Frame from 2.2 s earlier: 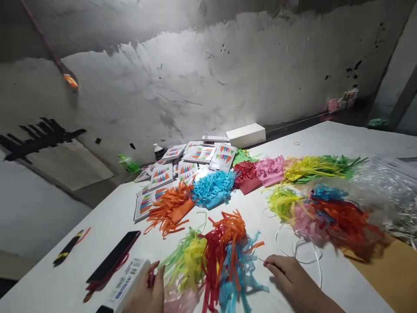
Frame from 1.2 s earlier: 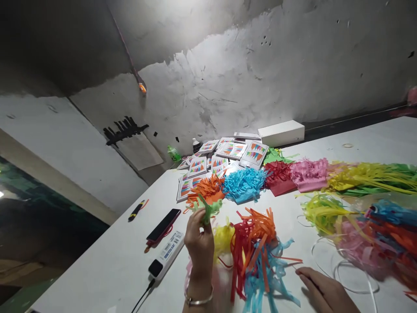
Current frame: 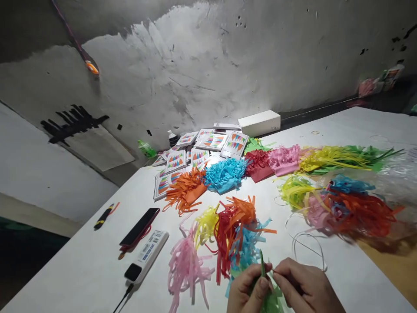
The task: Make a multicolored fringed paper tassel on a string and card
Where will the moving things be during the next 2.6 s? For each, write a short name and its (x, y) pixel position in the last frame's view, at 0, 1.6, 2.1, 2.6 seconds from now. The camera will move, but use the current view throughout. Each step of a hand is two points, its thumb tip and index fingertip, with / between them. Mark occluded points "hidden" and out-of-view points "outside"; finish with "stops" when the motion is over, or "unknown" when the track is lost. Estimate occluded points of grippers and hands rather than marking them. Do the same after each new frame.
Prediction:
green paper tassel: (270, 294) (249, 280) stops
yellow paper tassel: (206, 225) (193, 238) (247, 311) (253, 303)
white string: (306, 247) hidden hidden (275, 229)
metal needle: (272, 271) hidden hidden (261, 266)
left hand: (264, 285)/(269, 270) (217, 204)/(216, 205) (244, 273)/(250, 274) (250, 270)/(252, 271)

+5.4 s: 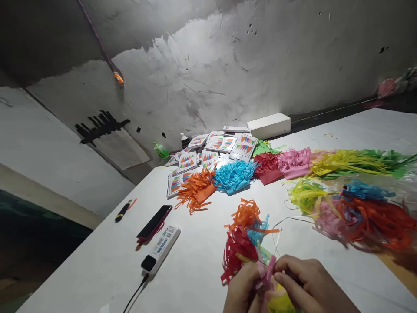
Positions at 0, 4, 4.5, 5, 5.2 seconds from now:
pink paper tassel: (265, 280) hidden hidden (323, 297) (323, 297)
red paper tassel: (237, 252) (277, 289) (286, 288) (303, 288) (295, 293)
blue paper tassel: (258, 233) (258, 233) (258, 233) (258, 233) (270, 253)
white string: (283, 226) hidden (295, 222) stops
left hand: (266, 286)/(274, 279) (272, 278)/(281, 291) (277, 286)/(282, 297) (294, 294)/(299, 285) (260, 245)/(268, 237)

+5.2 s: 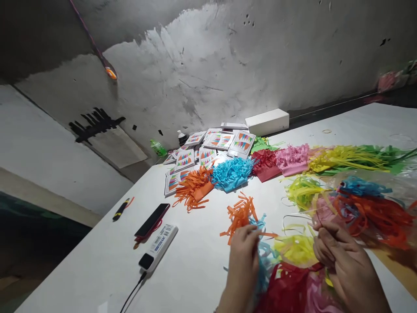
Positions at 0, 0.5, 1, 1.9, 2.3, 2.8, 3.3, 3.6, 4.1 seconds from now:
blue paper tassel: (264, 254) (258, 252) (270, 264) (263, 273) (262, 265) (300, 296) stops
orange paper tassel: (240, 216) (240, 216) (240, 216) (240, 216) (240, 216) (281, 249) (241, 237) (269, 258) (277, 280)
metal needle: (315, 217) (293, 234) (265, 236) (268, 260) (298, 244) (343, 221) (319, 228) (302, 236) (272, 250)
left hand: (256, 243)/(264, 235) (248, 260)/(258, 265) (267, 277)/(267, 277) (262, 264)/(263, 262) (268, 277)/(277, 269) (278, 269)/(287, 260) (229, 230)/(234, 235) (259, 247)/(260, 252) (273, 278)/(272, 266)
right hand: (318, 229)/(317, 227) (297, 247)/(293, 246) (271, 244)/(272, 257) (274, 269)/(271, 281) (271, 266)/(266, 264) (336, 234)/(332, 232) (327, 245)/(325, 240) (286, 292)/(269, 279) (282, 265)/(276, 269)

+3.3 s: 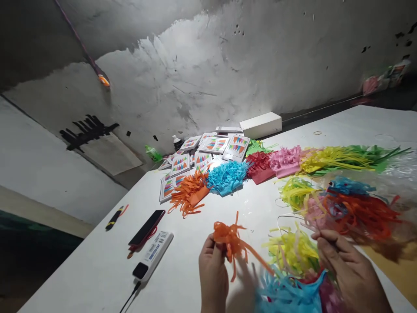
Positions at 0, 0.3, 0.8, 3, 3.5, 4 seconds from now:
blue paper tassel: (290, 294) (290, 294) (290, 294) (290, 294) (342, 194) (341, 221)
orange paper tassel: (231, 241) (253, 259) (261, 280) (265, 299) (339, 170) (336, 178)
white string: (285, 219) (284, 219) (282, 218) (283, 218) (237, 224) (229, 248)
metal needle: (308, 228) (291, 237) (263, 252) hidden hidden hidden
left hand: (222, 234)/(227, 238) (251, 250)/(253, 254) (264, 279)/(264, 268) (265, 277)/(272, 274) (162, 246)/(158, 253) (167, 238)/(170, 242)
right hand: (315, 244)/(314, 239) (275, 293)/(260, 280) (273, 266)/(267, 270) (269, 284)/(267, 298) (362, 173)/(351, 182) (282, 219)/(264, 202)

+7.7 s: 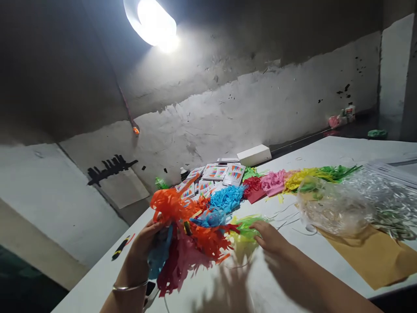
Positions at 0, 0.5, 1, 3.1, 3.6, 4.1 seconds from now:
blue paper tassel: (160, 252) (152, 268) hidden hidden hidden hidden
orange paper tassel: (173, 205) (170, 220) hidden hidden hidden hidden
bunch of multicolored tassels: (202, 243) (201, 259) (243, 247) (283, 261) (217, 244) (240, 284)
white string: (281, 219) (271, 227) (295, 231) (327, 298) (319, 281) outside
left hand: (170, 224)/(165, 225) (171, 236)/(168, 236) (210, 243)/(206, 248) (304, 280)/(310, 288) (209, 219)/(210, 221) (259, 255)/(263, 259)
right hand: (249, 238)/(247, 230) (243, 219)/(244, 219) (293, 210)/(301, 212) outside unknown

